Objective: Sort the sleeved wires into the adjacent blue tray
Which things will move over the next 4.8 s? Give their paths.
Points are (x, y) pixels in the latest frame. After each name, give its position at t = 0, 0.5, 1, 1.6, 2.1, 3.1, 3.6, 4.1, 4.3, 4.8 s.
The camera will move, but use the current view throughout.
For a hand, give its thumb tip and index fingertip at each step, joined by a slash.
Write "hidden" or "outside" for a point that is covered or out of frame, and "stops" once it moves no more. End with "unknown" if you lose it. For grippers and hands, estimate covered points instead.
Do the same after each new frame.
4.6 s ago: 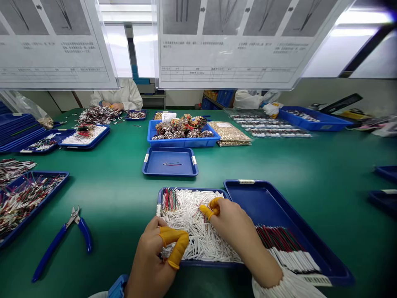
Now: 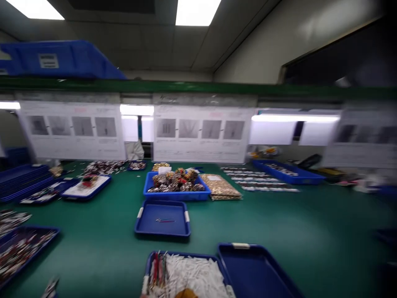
small bunch of white sleeves: hidden hidden (209, 283) (203, 289) (202, 295) outside outside hidden hidden hidden
small bunch of white sleeves: hidden hidden hidden hidden hidden hidden hidden hidden outside (201, 285)

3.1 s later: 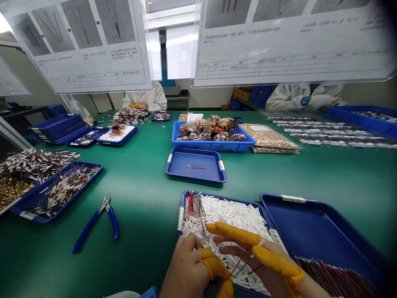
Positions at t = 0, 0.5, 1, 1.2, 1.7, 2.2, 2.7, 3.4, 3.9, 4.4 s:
bunch of thin colored wires: (239, 268) (237, 273) (213, 228) (224, 240) (227, 250) (228, 250) (229, 251) (234, 254) (233, 242) (229, 249)
small bunch of white sleeves: hidden hidden hidden (255, 252) (256, 227) (256, 229) (257, 231) hidden hidden hidden
left hand: (224, 271)/(222, 275) (228, 279)/(227, 278) (204, 245)/(209, 246) (207, 254)/(213, 251) (212, 267)/(220, 264) (212, 266)/(220, 264) (212, 269)/(220, 266) (212, 261)/(221, 260) (217, 258)/(221, 260) (228, 262)/(226, 267)
right hand: (256, 239)/(228, 232) (241, 246)/(223, 240) unknown

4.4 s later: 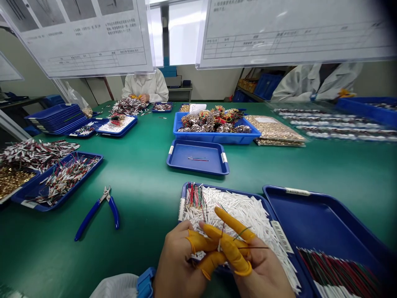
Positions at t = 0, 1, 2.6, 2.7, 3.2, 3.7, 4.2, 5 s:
bunch of thin colored wires: (233, 239) (228, 242) (351, 292) (348, 290) hidden hidden hidden hidden
bunch of thin colored wires: hidden hidden (210, 207) (212, 208) (222, 222) (225, 224) (226, 225) (234, 237)
left hand: (232, 253)/(228, 257) (230, 263)/(219, 270) (208, 219)/(208, 222) (210, 219)/(209, 222) (221, 232)/(216, 231) (216, 233)/(220, 240) (215, 232)/(217, 239) (217, 240)/(221, 249)
right hand: (223, 237)/(218, 215) (224, 251)/(218, 243) (356, 287)/(343, 276) (357, 290)/(342, 277) (225, 220)/(223, 223) (238, 223)/(237, 218) (242, 220)/(241, 223) (256, 222)/(252, 216)

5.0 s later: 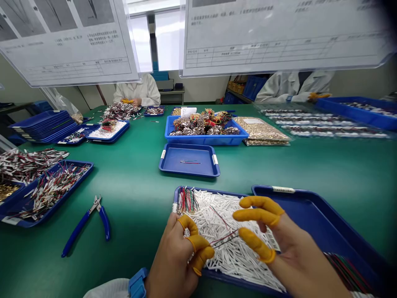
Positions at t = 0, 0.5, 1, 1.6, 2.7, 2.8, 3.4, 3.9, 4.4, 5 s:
bunch of thin colored wires: (223, 240) (218, 238) (215, 236) (213, 231) (213, 231) (213, 231) (213, 232) (217, 238) (218, 241) (221, 242)
small bunch of white sleeves: hidden hidden (248, 248) (240, 219) (247, 225) (247, 225) (244, 229) (258, 224) (255, 229) (245, 229)
left hand: (207, 245)/(210, 253) (206, 243)/(208, 254) (211, 246)/(206, 246) (207, 243)/(204, 247) (205, 242)/(202, 246) (205, 242)/(203, 245) (205, 243)/(202, 245) (212, 248)/(208, 253) (214, 254)/(208, 254) (214, 257)/(210, 257)
right hand: (242, 224)/(238, 219) (259, 215)/(254, 214) (246, 247)/(241, 251) (233, 221)/(234, 216) (242, 227)/(236, 218) (242, 228)/(237, 219) (235, 233)/(232, 228) (238, 228)/(236, 218) (235, 232)/(229, 223) (244, 229)/(221, 215)

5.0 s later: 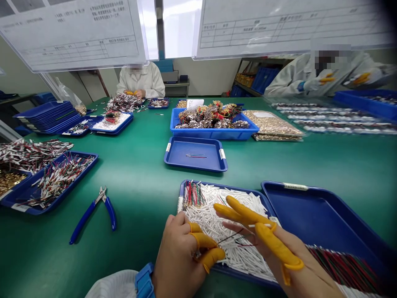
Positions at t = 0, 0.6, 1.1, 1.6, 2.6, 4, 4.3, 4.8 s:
bunch of thin colored wires: (231, 238) (233, 239) (236, 234) (225, 228) (226, 237) (327, 273) hidden hidden
red and black wire bunch: (227, 206) (227, 206) (227, 206) (227, 206) (227, 206) (227, 206) (225, 203) (214, 219)
left hand: (223, 251)/(218, 251) (223, 251)/(220, 251) (229, 246)/(226, 249) (220, 242)/(219, 250) (228, 258)/(223, 260) (219, 242)/(221, 237) (214, 239)/(215, 251) (216, 246)/(218, 243)
right hand: (259, 225)/(232, 210) (242, 232)/(229, 201) (221, 234)/(219, 204) (225, 238)/(225, 228) (223, 244)/(222, 236) (315, 241)/(307, 240) (236, 214)/(231, 213) (216, 227)/(214, 221)

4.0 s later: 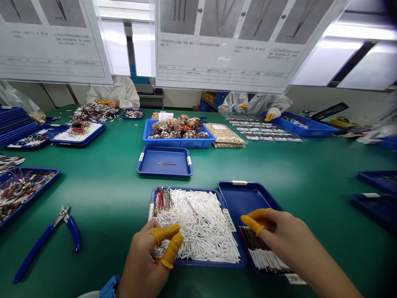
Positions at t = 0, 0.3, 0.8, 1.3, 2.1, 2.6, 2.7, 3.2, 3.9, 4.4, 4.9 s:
red and black wire bunch: (191, 207) (189, 204) (179, 219) (182, 218) (178, 223) (186, 224) (187, 223) (189, 235) (188, 225) (184, 228) (188, 227)
left hand: (180, 237)/(182, 233) (176, 236)/(178, 247) (179, 242)/(182, 240) (175, 239)/(176, 237) (171, 232)/(173, 228) (176, 236)/(178, 243) (175, 236)/(178, 242) (184, 245)/(183, 248) (171, 236)/(178, 237) (173, 235)/(177, 243) (174, 239)/(175, 252)
right hand: (247, 222)/(244, 223) (197, 212)/(194, 212) (178, 226)/(178, 221) (175, 233)/(176, 225) (179, 233)/(177, 224) (181, 231)/(179, 221) (185, 229)/(183, 216) (194, 231)/(187, 226) (204, 217)/(204, 212) (207, 212)/(206, 209) (200, 217)/(201, 221)

